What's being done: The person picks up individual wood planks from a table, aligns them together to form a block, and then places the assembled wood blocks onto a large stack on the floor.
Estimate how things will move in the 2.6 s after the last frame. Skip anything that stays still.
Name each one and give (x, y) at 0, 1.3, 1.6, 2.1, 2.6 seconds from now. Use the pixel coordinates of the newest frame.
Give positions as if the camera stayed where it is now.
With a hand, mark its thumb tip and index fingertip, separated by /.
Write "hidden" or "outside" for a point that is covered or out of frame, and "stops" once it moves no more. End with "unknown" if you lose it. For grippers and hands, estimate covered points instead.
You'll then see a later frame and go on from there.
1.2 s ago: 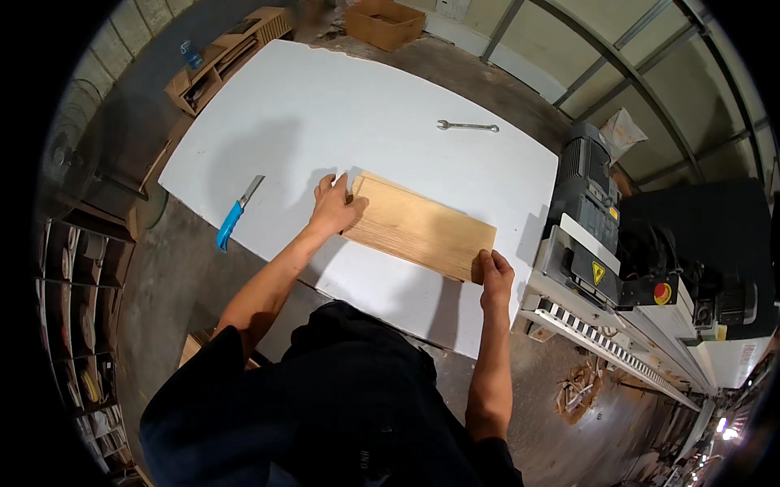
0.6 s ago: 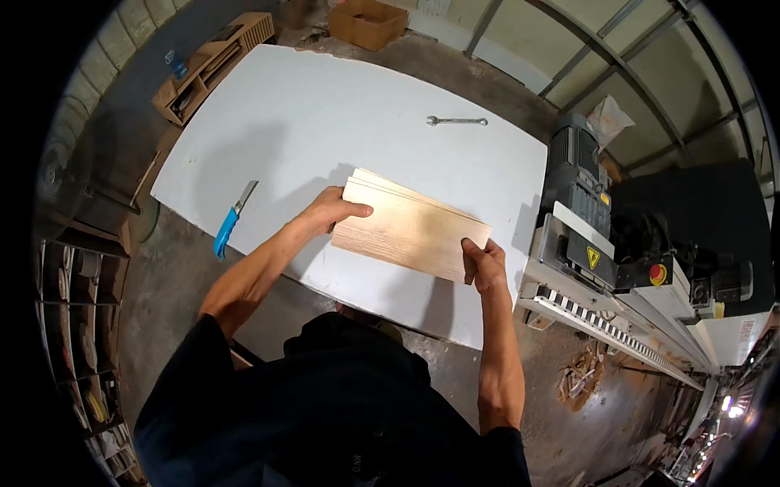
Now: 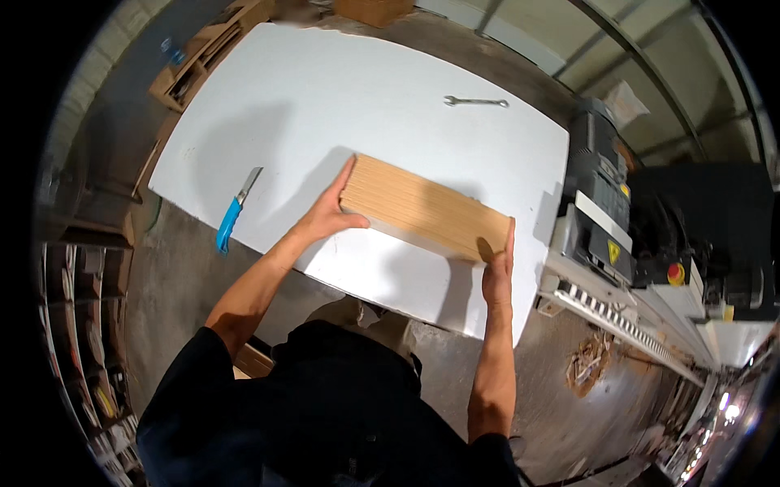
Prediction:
bundle of wooden planks: (425, 209) (419, 222) (413, 230) (422, 280) (308, 398)
left hand: (371, 224)/(358, 162) (358, 238)/(343, 171) (354, 225)/(341, 180) (344, 241)/(359, 215) (316, 380)/(360, 370)
right hand: (489, 253)/(505, 222) (455, 273)/(488, 244) (450, 273)/(485, 242) (439, 341)/(488, 321) (279, 418)/(293, 419)

